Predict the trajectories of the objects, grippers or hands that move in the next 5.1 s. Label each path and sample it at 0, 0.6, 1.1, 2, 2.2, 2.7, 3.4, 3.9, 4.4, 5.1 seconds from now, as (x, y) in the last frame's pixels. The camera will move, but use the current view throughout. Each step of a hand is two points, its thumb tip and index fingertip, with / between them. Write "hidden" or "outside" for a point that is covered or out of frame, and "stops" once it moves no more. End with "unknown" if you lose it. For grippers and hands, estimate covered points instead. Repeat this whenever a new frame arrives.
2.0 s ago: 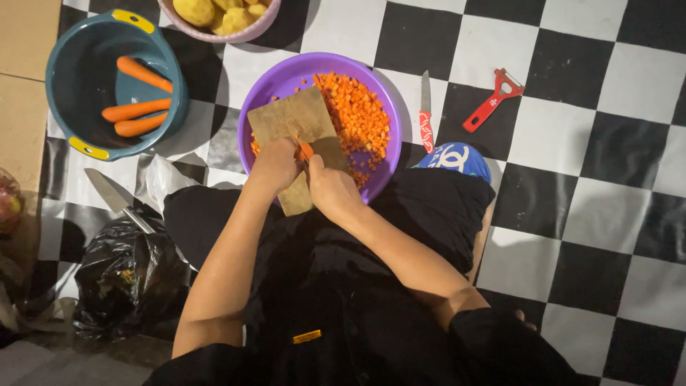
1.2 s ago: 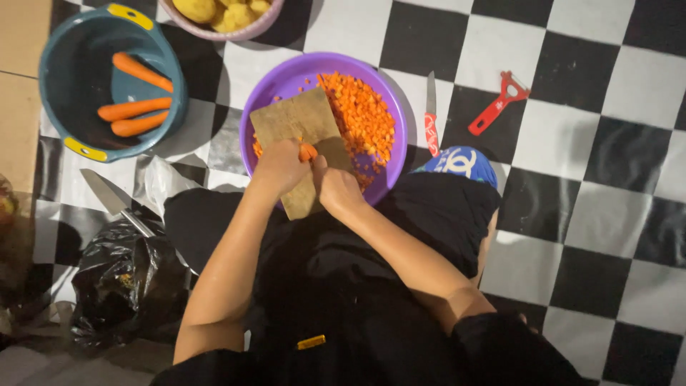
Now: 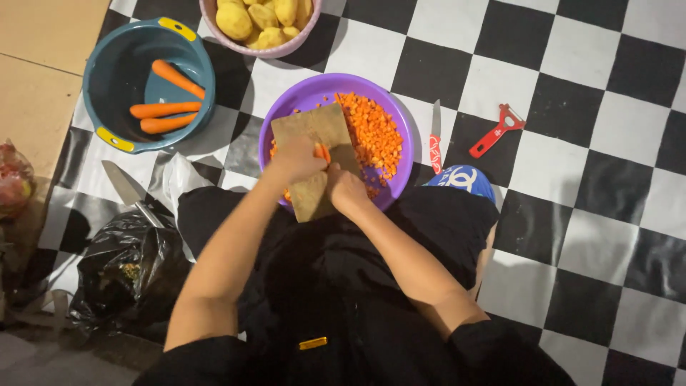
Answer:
small knife with pink handle: hidden (325, 158) (317, 154) (310, 160) (310, 161) (311, 158) (316, 167) (322, 165) hidden hidden
peeled carrot: (315, 153) (297, 149) (303, 158) (305, 162) (305, 162) (305, 158) (305, 151) (295, 149) (298, 173) (298, 175)
tapered carrot slice: (325, 152) (324, 147) (336, 133) stops
long carrot slice: hidden hidden hidden hidden hidden hidden hidden (310, 142) (332, 151) (332, 151)
left hand: (325, 160)/(313, 159) (297, 152)/(296, 148) (308, 165)/(299, 167) (307, 174)/(299, 169) (307, 172)/(299, 168) (306, 171)/(298, 171) (315, 149)/(296, 150) (298, 149)/(293, 140) (297, 165)/(294, 158) (292, 159)/(293, 165)
right hand: (334, 176)/(335, 173) (333, 174)/(336, 174) (330, 180)/(331, 177) (319, 180)/(322, 177) (323, 184)/(322, 174) (313, 161)/(317, 191) (324, 182)/(325, 181) (328, 180)/(331, 178) (315, 189)/(320, 185) (307, 206)/(309, 204)

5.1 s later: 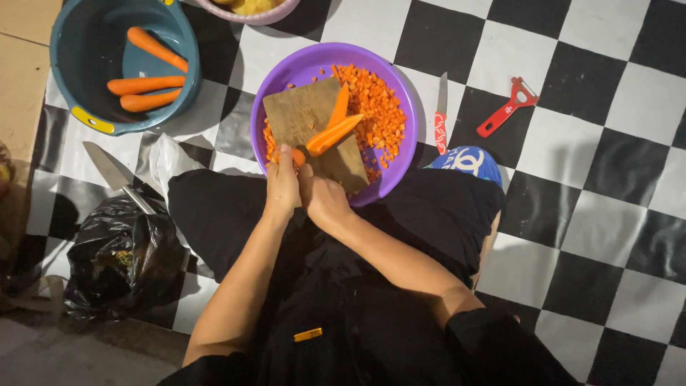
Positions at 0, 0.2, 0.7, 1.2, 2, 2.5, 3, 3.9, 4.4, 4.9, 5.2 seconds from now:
small knife with pink handle: hidden hidden hidden hidden (308, 147) (321, 140) (334, 133) (307, 127) (306, 125) (301, 124) (320, 141)
peeled carrot: (295, 158) (291, 155) (293, 162) (292, 156) (251, 125) (258, 139) stops
tapered carrot slice: (339, 107) (339, 107) (339, 107) (339, 107) (339, 107) (329, 107) (368, 95) stops
long carrot slice: (334, 134) (334, 134) (334, 134) (334, 134) (334, 134) (332, 129) (341, 131) (357, 133) stops
thin carrot slice: hidden hidden hidden hidden (303, 132) (297, 134) (283, 130) (298, 130) (296, 130) (301, 133) (303, 135)
left hand: (289, 143)/(289, 147) (288, 145)/(294, 150) (290, 142)/(293, 149) (288, 142)/(295, 154) (272, 147)/(265, 126) (301, 160)/(296, 141) (269, 137)/(271, 119) (295, 129)/(297, 126) stops
right hand: (306, 192)/(307, 190) (301, 183)/(306, 186) (303, 169)/(307, 184) (308, 179)/(313, 182) (310, 166)/(319, 156) (334, 145)/(347, 127) (328, 145)/(338, 141) (313, 144)/(320, 133) (310, 137)/(317, 135) (311, 142)/(315, 139) (325, 162)/(331, 162)

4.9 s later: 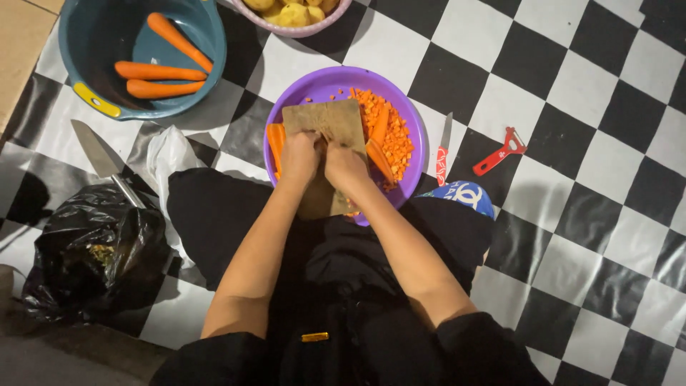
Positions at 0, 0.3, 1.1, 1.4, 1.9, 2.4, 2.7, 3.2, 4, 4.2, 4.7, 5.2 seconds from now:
small knife with pink handle: (326, 139) (341, 158) (348, 180) (353, 172) (341, 141) (334, 135) (346, 146) (341, 148) (330, 140) (338, 152) stops
right hand: (334, 158)/(335, 155) (344, 178)/(347, 179) (347, 190)/(352, 194) (353, 185)/(359, 189) (342, 151)/(348, 155) (341, 146)/(347, 145) (350, 157)/(356, 161) (345, 156)/(351, 161) (334, 148)/(344, 147) (341, 160)/(349, 160) (343, 164)/(351, 169) (340, 166)/(348, 170)

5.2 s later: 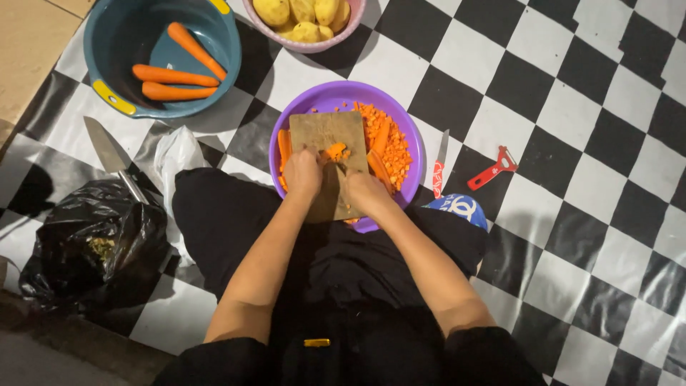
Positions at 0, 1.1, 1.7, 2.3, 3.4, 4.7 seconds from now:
small knife with pink handle: (343, 172) (330, 167) (332, 173) (398, 164) (407, 151) (366, 194)
tapered carrot slice: (381, 137) (381, 137) (381, 137) (381, 137) (346, 144) (344, 160)
left hand: (325, 163)/(318, 164) (317, 165)/(314, 166) (315, 166)/(315, 169) (360, 167)/(340, 142) (357, 163)/(359, 151) (333, 149)/(334, 154)
right hand: (345, 182)/(352, 186) (333, 177)/(340, 182) (337, 185)/(344, 189) (395, 171)/(397, 177) (405, 160)/(397, 170) (369, 206)/(372, 206)

